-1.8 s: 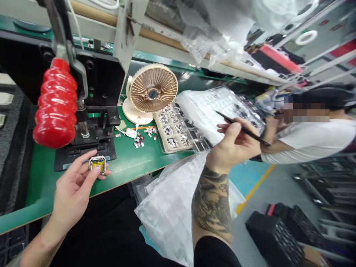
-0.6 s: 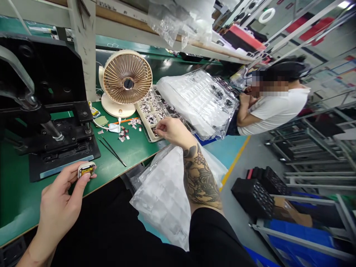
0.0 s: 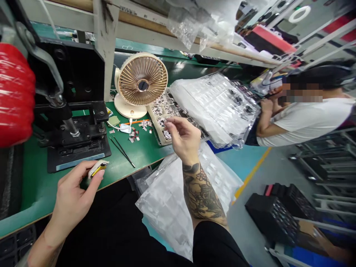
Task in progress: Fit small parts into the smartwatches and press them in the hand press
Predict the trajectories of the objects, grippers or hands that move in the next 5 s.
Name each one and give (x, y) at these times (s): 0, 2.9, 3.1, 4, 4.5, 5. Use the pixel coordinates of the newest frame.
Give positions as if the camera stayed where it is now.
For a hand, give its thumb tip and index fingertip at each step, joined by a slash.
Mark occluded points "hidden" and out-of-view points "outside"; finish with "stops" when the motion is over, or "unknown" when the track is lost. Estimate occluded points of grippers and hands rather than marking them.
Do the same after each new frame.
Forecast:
cream smartwatch body: (98, 168) hidden hidden hidden (91, 166) (67, 163)
cream watch back cover: hidden hidden hidden (178, 193) (134, 156) (60, 183)
right hand: (167, 124)/(165, 122) (193, 182)/(190, 167) (193, 179)/(192, 165) (176, 192)/(173, 194) (136, 158)/(135, 158) (68, 196)/(46, 187)

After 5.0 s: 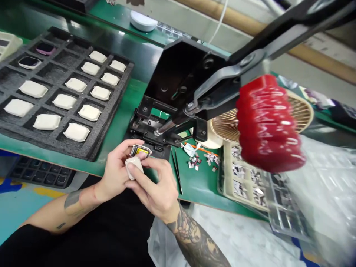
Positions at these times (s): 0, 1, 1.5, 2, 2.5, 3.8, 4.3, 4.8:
black tweezers: (177, 172) (177, 172) (177, 172) (177, 172) (177, 172) (177, 172) (177, 172) (175, 162)
red-handled press lever: (268, 125) (268, 125) (268, 125) hidden hidden hidden hidden (286, 118)
cream smartwatch body: (141, 153) (147, 161) (143, 152) (143, 162) (139, 161) (147, 136) hidden hidden
cream smartwatch body: (29, 63) (29, 63) (29, 63) (29, 63) (29, 63) hidden (38, 67) (78, 104)
cream smartwatch with back cover: hidden hidden hidden (160, 145) (150, 139) (28, 75) (58, 73) (58, 73)
cream watch back cover: (133, 168) (147, 158) (143, 151) (143, 162) (139, 161) (147, 135) hidden hidden
left hand: (146, 154)/(144, 144) (144, 161)/(151, 152) (144, 158)/(148, 140) (146, 172)/(145, 156) (135, 168)/(142, 152) (30, 77)/(28, 63) (40, 56)/(39, 63) unknown
right hand: (129, 180)/(126, 164) (152, 161)/(150, 154) (223, 165)/(259, 112) (212, 170)/(175, 154) (154, 146)/(145, 134) unknown

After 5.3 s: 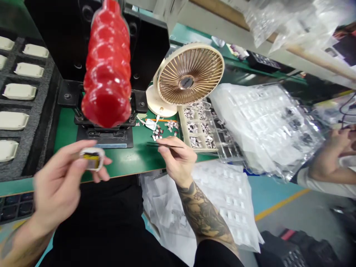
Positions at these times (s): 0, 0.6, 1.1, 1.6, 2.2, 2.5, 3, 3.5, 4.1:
black tweezers: (166, 145) (150, 157) (156, 160) (147, 149) (147, 157) (142, 145) (152, 148) (155, 150) (315, 131)
cream smartwatch body: (92, 159) (118, 150) (116, 150) (116, 150) (115, 150) (114, 150) (111, 147) (113, 147) (120, 148)
left hand: (87, 157)/(91, 142) (124, 152)/(123, 141) (123, 152)/(121, 140) (123, 153)/(122, 140) (123, 153)/(122, 140) (123, 152)/(120, 140) (112, 146)/(117, 137) (111, 144)/(115, 136) (120, 148)/(115, 133)
right hand: (159, 145)/(155, 143) (135, 156)/(131, 150) (138, 158)/(137, 153) (135, 149)/(133, 146) (134, 154)/(131, 151) (135, 148)/(132, 147) (142, 149)/(142, 145) (144, 152)/(145, 145) (313, 124)/(297, 132)

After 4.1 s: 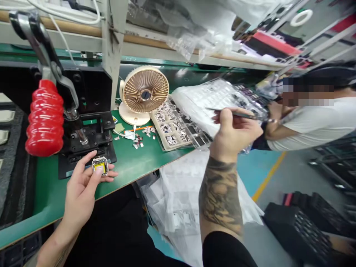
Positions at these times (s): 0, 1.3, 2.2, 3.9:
black tweezers: (234, 113) (124, 165) stops
cream smartwatch body: (100, 165) (108, 174) (115, 176) hidden
tiny watch part: hidden (161, 128) (128, 167) hidden
left hand: (101, 166)/(96, 153) (110, 175)/(107, 169) (117, 177)/(121, 175) unknown
right hand: (230, 110)/(227, 117) (161, 128)/(157, 129) (130, 166)/(128, 166) (190, 216)/(187, 214)

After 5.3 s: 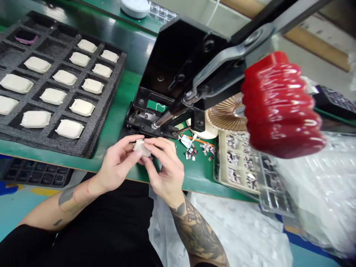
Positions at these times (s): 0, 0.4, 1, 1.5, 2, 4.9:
black tweezers: (171, 166) (171, 166) (171, 166) hidden hidden (215, 183)
red-handled press lever: (279, 105) (279, 105) (235, 94) hidden hidden (217, 92)
cream smartwatch body: (141, 147) (147, 157) (143, 151) (144, 155) (130, 147) hidden
cream watch back cover: (142, 148) (148, 154) (143, 150) (144, 154) (131, 146) hidden
left hand: (143, 152)/(145, 139) (146, 159)/(151, 147) (148, 154)/(144, 142) (149, 166)/(144, 146) (130, 156)/(133, 140) unknown
right hand: (145, 156)/(144, 144) (153, 156)/(150, 152) (222, 159)/(236, 55) (176, 160)/(177, 144) (149, 152)/(145, 136) (200, 174)/(201, 164)

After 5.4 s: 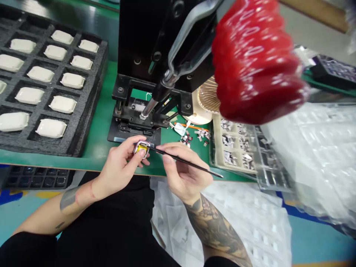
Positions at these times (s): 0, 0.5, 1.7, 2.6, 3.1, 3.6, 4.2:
black tweezers: (184, 161) (175, 146) outside (174, 152) stops
purple smartwatch body: (142, 149) (141, 148) (151, 152) (151, 157) (151, 159) (152, 159) (157, 162)
right hand: (163, 155)/(163, 151) (161, 146)/(161, 143) outside (278, 132)/(266, 122) unknown

